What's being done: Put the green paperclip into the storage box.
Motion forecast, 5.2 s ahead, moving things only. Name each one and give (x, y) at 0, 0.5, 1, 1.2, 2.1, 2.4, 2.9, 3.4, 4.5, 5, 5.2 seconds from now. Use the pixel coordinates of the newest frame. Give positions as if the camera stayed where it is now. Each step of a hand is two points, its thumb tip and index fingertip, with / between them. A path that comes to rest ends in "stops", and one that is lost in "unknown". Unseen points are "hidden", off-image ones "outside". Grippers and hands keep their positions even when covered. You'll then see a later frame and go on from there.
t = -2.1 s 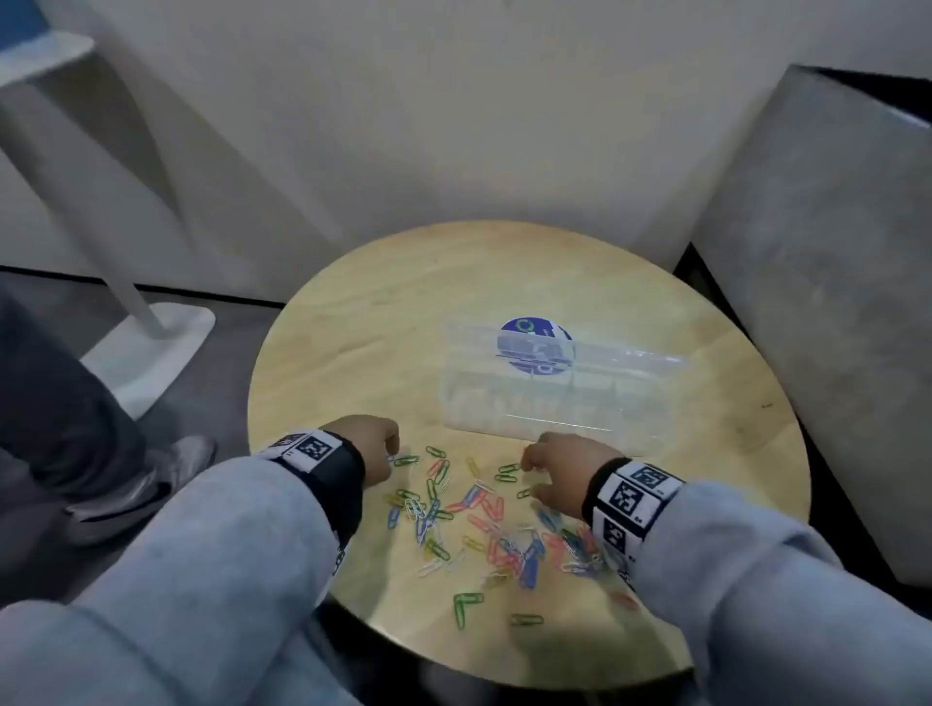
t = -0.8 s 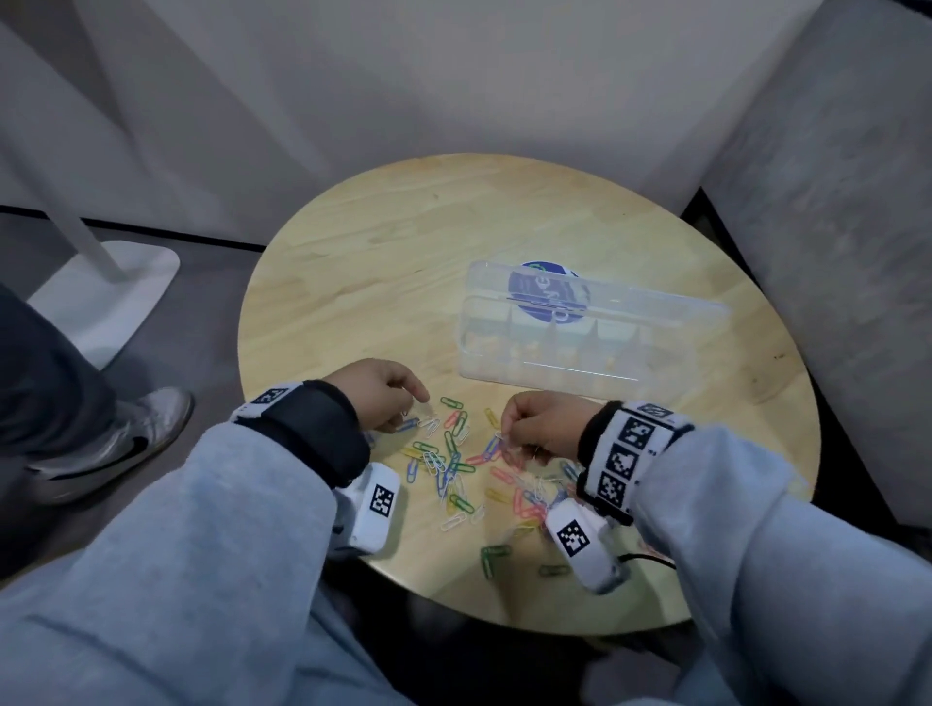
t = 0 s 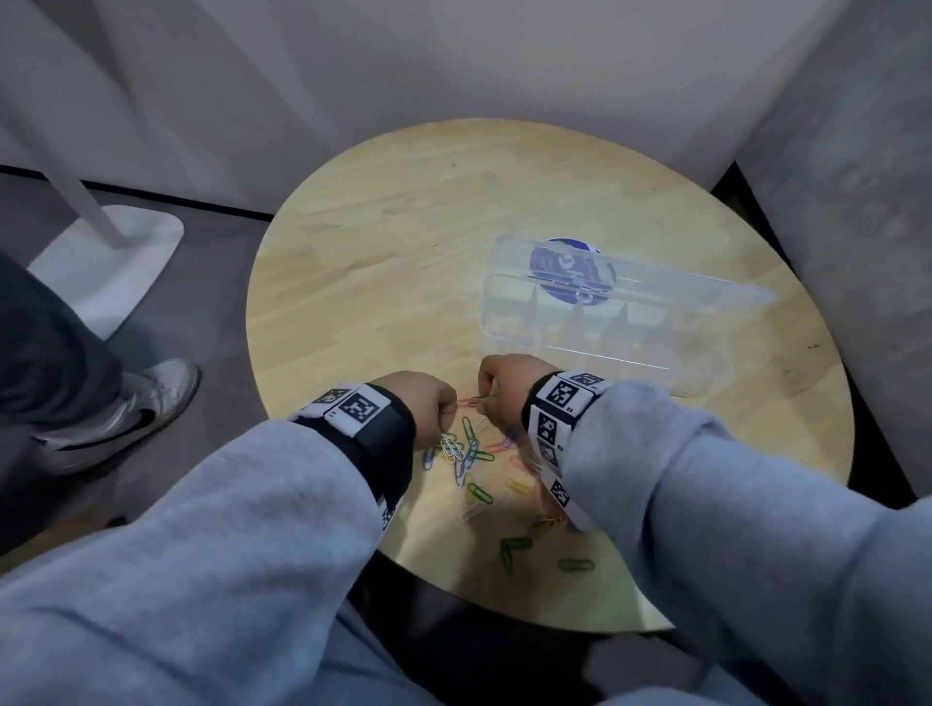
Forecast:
bunch of green paperclips: hidden hidden hidden hidden hidden hidden hidden (434, 375) (504, 326) stops
left hand: (425, 424)/(442, 429) (438, 422)/(445, 428) (446, 440)/(447, 445) (447, 437)/(444, 436) (465, 422)/(484, 421) (469, 425)/(478, 428) (461, 414)/(459, 423) (444, 360)/(447, 362) (433, 212)/(495, 251) (449, 441)/(452, 436) (450, 463)/(452, 442)
right hand: (480, 402)/(486, 391) (513, 421)/(514, 415) (545, 408)/(541, 399) (514, 414)/(516, 406) (593, 409)/(575, 402) (613, 418)/(600, 420) (524, 457)/(514, 453) (501, 450)/(495, 457) (563, 351)/(543, 331) (535, 456)/(514, 454) (517, 458)/(506, 435)

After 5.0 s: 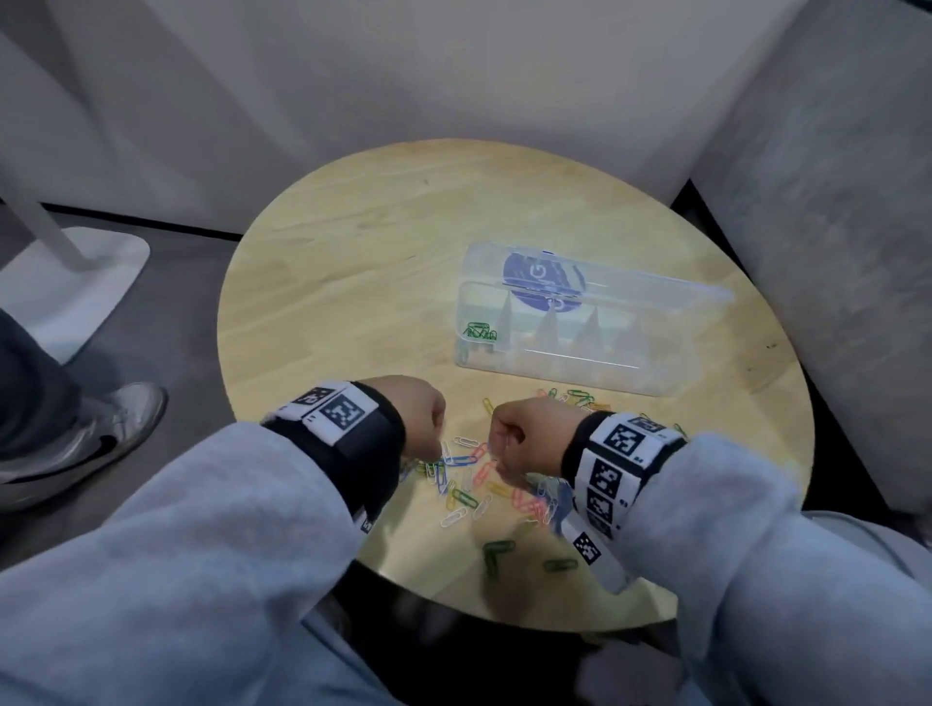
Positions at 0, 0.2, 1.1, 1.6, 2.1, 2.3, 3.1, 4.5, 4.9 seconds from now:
bunch of white paperclips: hidden hidden hidden (412, 400) (410, 385) (409, 379) (404, 354) (419, 400) (428, 396)
small bunch of white paperclips: hidden hidden hidden (497, 429) (506, 433) (509, 434) (524, 441) hidden (578, 424)
left hand: (429, 447)/(432, 441) (430, 470)/(432, 448) (434, 460)/(429, 455) (415, 385)/(445, 393) (447, 448)/(454, 438) (445, 452)/(443, 444) (411, 336)/(431, 339) (438, 390)/(440, 392) (446, 377)/(440, 376)
right hand: (515, 458)/(495, 456) (497, 461)/(486, 440) (507, 435)/(508, 428) (499, 449)/(487, 430) (468, 484)/(459, 467) (469, 476)/(467, 469) (503, 430)/(513, 425) (513, 473)/(507, 476) (576, 437)/(560, 428)

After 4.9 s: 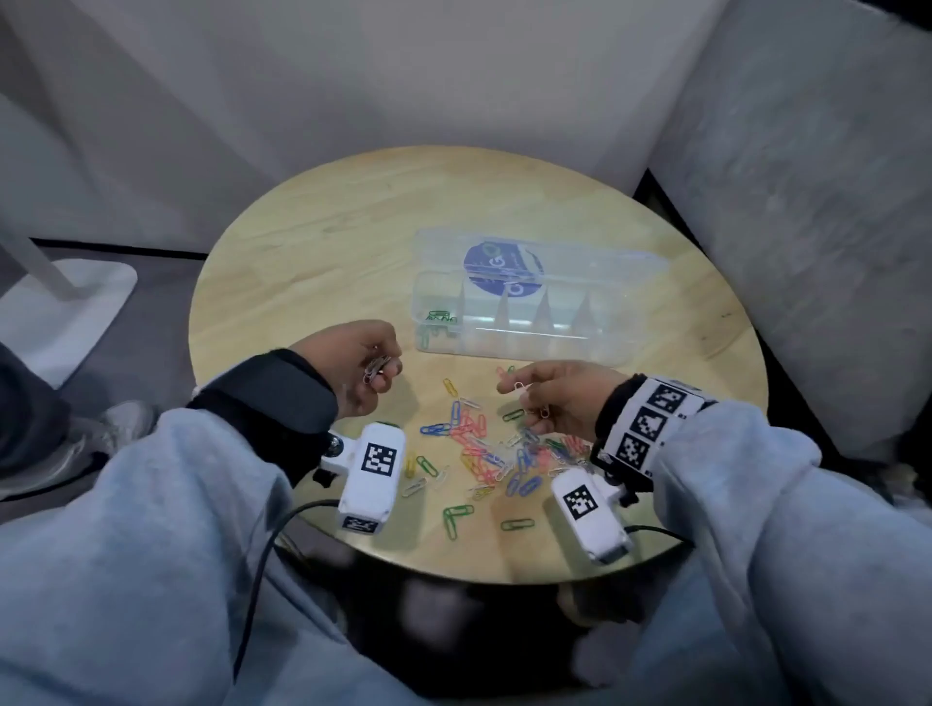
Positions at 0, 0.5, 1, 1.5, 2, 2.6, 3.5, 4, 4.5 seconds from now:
bunch of white paperclips: (376, 370) hidden hidden hidden (433, 412) hidden hidden (431, 383) (432, 379)
small bunch of white paperclips: (524, 390) hidden hidden hidden (559, 401) (570, 404) hidden hidden (536, 414)
left hand: (393, 353)/(385, 349) (421, 420)/(404, 425) (410, 484)/(397, 476) (428, 483)/(409, 472) (445, 397)/(448, 400) (471, 452)/(451, 440) (469, 411)/(461, 406) (454, 356)/(460, 357) (458, 351)/(460, 352)
right hand: (525, 404)/(506, 394) (513, 449)/(520, 444) (461, 486)/(469, 474) (529, 393)/(535, 391) (549, 386)/(552, 380) (535, 393)/(546, 387) (518, 451)/(514, 447) (507, 465)/(493, 446) (515, 443)/(525, 439)

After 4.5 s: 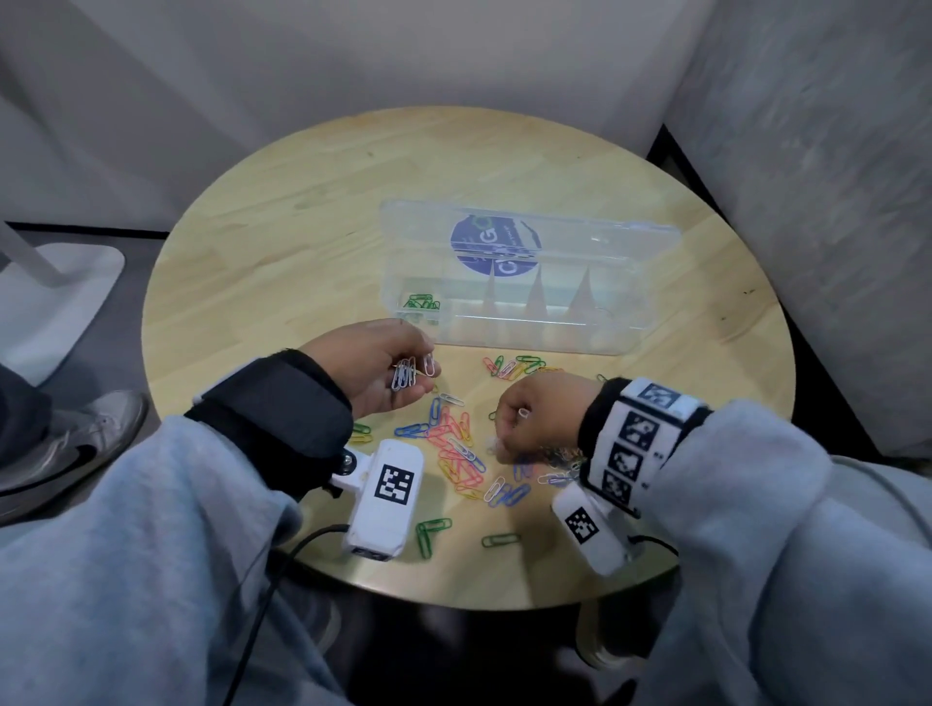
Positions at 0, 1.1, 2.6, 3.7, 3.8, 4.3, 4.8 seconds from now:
bunch of white paperclips: (406, 374) (461, 303) stops
bunch of green paperclips: hidden hidden hidden hidden (486, 525) (436, 390) hidden
left hand: (431, 343)/(431, 346) (445, 218)/(466, 234) (438, 532)/(436, 520) (313, 349)/(309, 351) (308, 336)/(307, 346) (272, 320)/(255, 298) (352, 380)/(348, 385)
right hand: (499, 446)/(510, 443) (519, 270)/(500, 261) (541, 413)/(536, 404) (493, 527)/(501, 521) (495, 518)/(501, 513) (449, 394)/(427, 383) (394, 443)/(410, 433)

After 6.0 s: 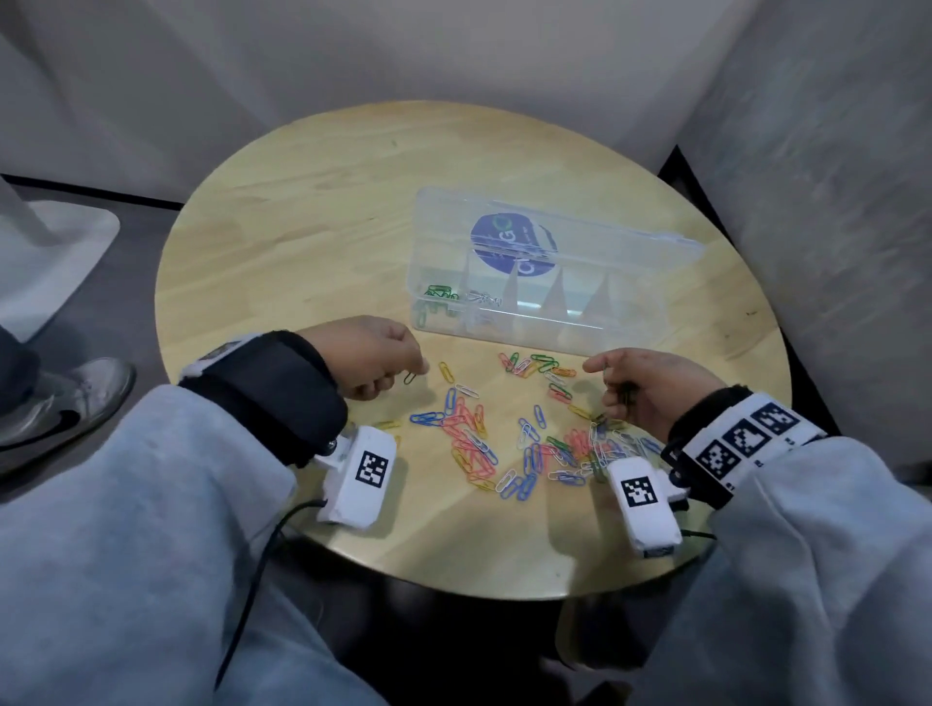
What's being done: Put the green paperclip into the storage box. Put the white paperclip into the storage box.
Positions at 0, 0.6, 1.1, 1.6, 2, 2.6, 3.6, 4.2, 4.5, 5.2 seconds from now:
bunch of green paperclips: (409, 377) (392, 342) (405, 347) (446, 319) (478, 298) (404, 258) hidden hidden hidden hidden
bunch of green paperclips: (626, 393) hidden hidden (661, 361) (600, 296) (570, 289) hidden hidden hidden hidden
left hand: (420, 369)/(411, 365) (411, 325)/(402, 313) (432, 314)/(454, 322) (493, 342)/(491, 350) (471, 287)/(513, 273) (390, 215)/(431, 231) (401, 177)/(442, 214) (419, 288)/(412, 277) (418, 298)/(418, 281) (375, 366)/(377, 361)
right hand: (607, 376)/(591, 371) (562, 445)/(564, 435) (599, 399)/(613, 391) (654, 343)/(643, 335) (610, 281)/(591, 268) (582, 276)/(552, 264) (478, 324)/(473, 303) (488, 334)/(480, 326) (478, 300)/(484, 291) (472, 370)/(457, 372)

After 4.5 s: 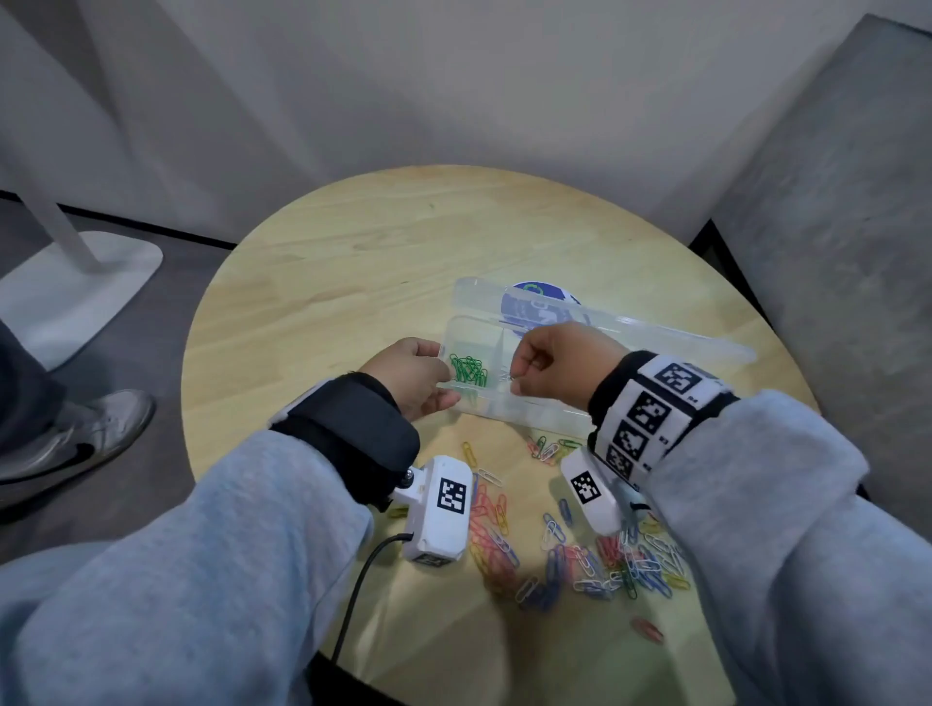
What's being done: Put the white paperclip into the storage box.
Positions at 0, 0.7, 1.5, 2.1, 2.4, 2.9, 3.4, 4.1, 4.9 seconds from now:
bunch of blue paperclips: hidden hidden hidden (355, 383) hidden hidden hidden (267, 388) hidden
bunch of blue paperclips: hidden hidden (502, 483) (526, 468) (531, 457) (467, 444) hidden hidden (531, 468)
left hand: (446, 375)/(447, 358) (396, 452)/(399, 447) (441, 518)/(435, 515) (354, 388)/(369, 390) (319, 419)/(301, 428) (327, 463)/(307, 469) (311, 398)/(294, 397) (288, 373)/(319, 378) (400, 405)/(403, 415)
right hand: (508, 384)/(515, 377) (497, 461)/(480, 459) (515, 485)/(516, 484) (528, 467)/(525, 474) (551, 460)/(532, 462) (449, 427)/(444, 443) (379, 472)/(367, 465) (376, 485)/(353, 492) (532, 479)/(535, 465)

